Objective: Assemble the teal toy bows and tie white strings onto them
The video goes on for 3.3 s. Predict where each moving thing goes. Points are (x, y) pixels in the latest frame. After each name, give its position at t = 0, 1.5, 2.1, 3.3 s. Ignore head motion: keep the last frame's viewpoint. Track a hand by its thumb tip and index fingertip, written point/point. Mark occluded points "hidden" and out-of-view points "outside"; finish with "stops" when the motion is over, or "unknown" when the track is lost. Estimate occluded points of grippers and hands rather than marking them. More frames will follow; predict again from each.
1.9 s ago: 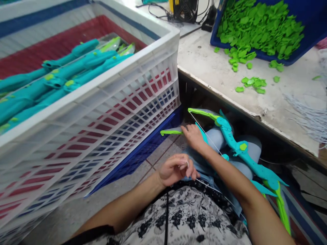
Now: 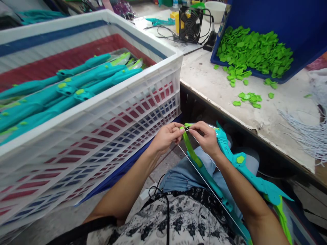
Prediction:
teal toy bow with green tips: (222, 195) hidden (239, 186) (246, 207)
white string: (209, 187) hidden (237, 200) (218, 190)
left hand: (188, 130)/(185, 129) (198, 117)/(194, 118) (209, 123)/(202, 123) (203, 133)/(205, 136)
right hand: (190, 129)/(189, 129) (200, 127)/(196, 129) (206, 122)/(200, 115) (206, 133)/(200, 134)

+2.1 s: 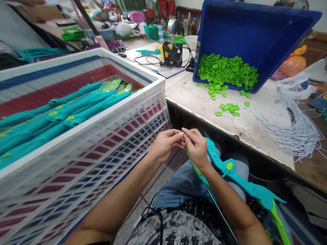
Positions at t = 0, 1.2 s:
teal toy bow with green tips: (211, 190) (221, 210)
white string: (217, 206) (202, 199)
left hand: (188, 135)/(184, 136) (185, 145)/(188, 147)
right hand: (186, 135)/(180, 129) (188, 145)/(184, 146)

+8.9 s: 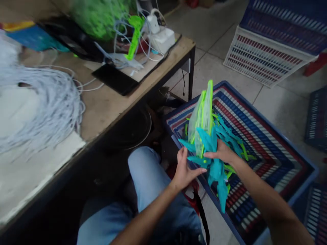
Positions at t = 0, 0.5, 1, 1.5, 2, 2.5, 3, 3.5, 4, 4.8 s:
teal toy bow with green tips: hidden hidden outside (90, 236) (84, 226) (85, 223) (67, 225) outside (90, 219) (80, 222)
teal toy bow with green tips: (216, 163) (153, 232) outside outside outside stops
teal toy bow with green tips: (211, 155) (158, 226) outside outside stops
small green plastic cap: hidden hidden outside outside outside outside outside (78, 232) (87, 223) hidden

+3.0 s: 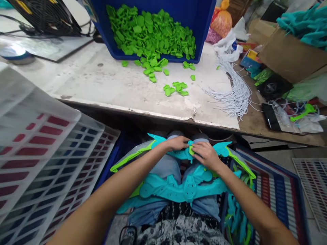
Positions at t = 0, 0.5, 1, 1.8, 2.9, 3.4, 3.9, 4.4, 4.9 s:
teal toy bow with green tips: (207, 150) (229, 75) (190, 151) (192, 148) (193, 148) (192, 146) (187, 142) (187, 146) (188, 145)
small green plastic cap: hidden hidden hidden (194, 109) (193, 148) (191, 150) (190, 147) (188, 144) (188, 143)
left hand: (190, 146)/(191, 147) (195, 147)/(191, 145) (192, 147)/(190, 143) (189, 154)/(191, 144) (195, 143)/(194, 144) (196, 149)/(190, 144) (185, 146)/(190, 139) (185, 152)/(194, 149) (223, 163)/(225, 164)
right hand: (192, 153)/(190, 149) (190, 154)/(190, 149) (188, 154)/(190, 141) (195, 108)/(192, 105) (194, 153)/(191, 148) (190, 152)/(196, 139) (192, 161)/(195, 151) (240, 119)/(242, 119) (255, 152)/(251, 150)

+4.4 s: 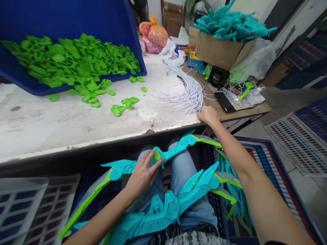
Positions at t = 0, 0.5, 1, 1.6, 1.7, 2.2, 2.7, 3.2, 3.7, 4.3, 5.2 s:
teal toy bow with green tips: (157, 158) (157, 157) (157, 157) (158, 157) (158, 156) (158, 157) (159, 157) (157, 157) (166, 158) (164, 157) (171, 165)
white string: hidden (212, 121) (215, 122) (215, 123) (215, 123) (216, 124) (154, 162) (166, 190) (124, 201) (147, 169) (137, 183)
left hand: (155, 166)/(164, 158) (198, 158)/(201, 158) (217, 153)/(221, 152) (221, 152)/(222, 153) (221, 152)/(222, 153) (220, 153)/(220, 156) (59, 166)/(51, 189) (112, 202)/(118, 198) (45, 203)/(61, 202) (70, 148)/(71, 152) (57, 166)/(67, 162)
right hand: (199, 112)/(202, 111) (220, 137)/(217, 136) (226, 148)/(224, 150) (227, 149)/(225, 151) (227, 149)/(224, 151) (222, 152)/(222, 147) (223, 151)/(228, 139) (144, 173)/(137, 163) (154, 160)/(145, 154) (156, 161)/(145, 156) (113, 154)/(108, 150)

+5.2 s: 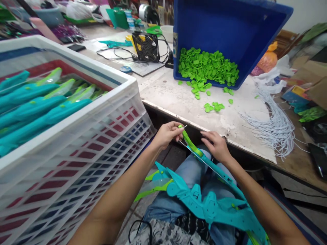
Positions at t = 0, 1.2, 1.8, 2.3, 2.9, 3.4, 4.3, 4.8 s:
teal toy bow with green tips: (227, 178) (202, 167) (213, 178) (228, 184) (229, 185) (235, 190) (214, 135) outside
white string: (217, 174) hidden (219, 177) (233, 182) (239, 190) (252, 202) hidden hidden
left hand: (188, 129)/(184, 128) (176, 128)/(178, 129) (181, 128)/(180, 129) (180, 128)/(180, 130) (186, 129)/(186, 132) (186, 126)/(188, 126) (194, 134)/(210, 114) outside
right hand: (203, 140)/(199, 134) (177, 136)/(178, 136) (181, 128)/(179, 128) (182, 129)/(178, 127) (190, 128)/(186, 131) (208, 149)/(204, 148) unknown

